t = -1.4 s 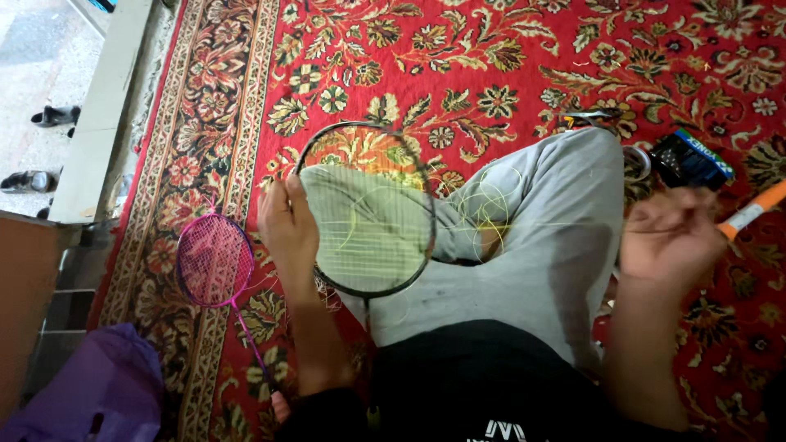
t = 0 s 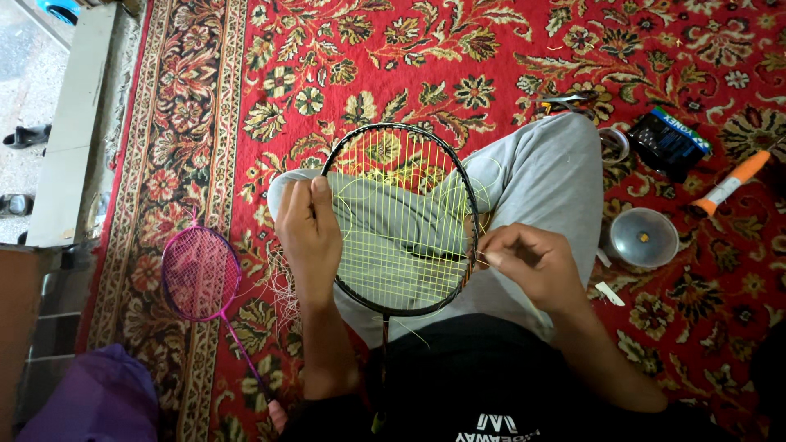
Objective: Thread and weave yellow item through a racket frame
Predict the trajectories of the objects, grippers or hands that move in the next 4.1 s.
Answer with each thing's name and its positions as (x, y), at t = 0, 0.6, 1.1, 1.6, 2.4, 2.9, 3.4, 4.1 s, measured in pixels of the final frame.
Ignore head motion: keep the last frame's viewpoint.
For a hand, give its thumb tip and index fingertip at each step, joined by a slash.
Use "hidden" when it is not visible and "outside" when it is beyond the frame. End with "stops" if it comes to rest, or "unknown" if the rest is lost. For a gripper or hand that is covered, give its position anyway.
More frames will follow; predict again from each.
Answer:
black badminton racket: (398, 225) (408, 227) (418, 227) (427, 226) (445, 229) (455, 241) stops
left hand: (315, 180)/(330, 204) (323, 182)/(336, 205) (340, 203)/(351, 199) (354, 199)/(354, 184) (384, 203)/(385, 181) (400, 215)/(404, 193) (391, 216)/(399, 195) (406, 215)/(412, 196)
right hand: (485, 254)/(488, 257) (486, 261)/(489, 233) (478, 246)/(484, 224) (485, 249)/(484, 219) (483, 235)/(486, 182) (493, 199)/(495, 154) (486, 189)/(479, 148) (475, 183)/(465, 149)

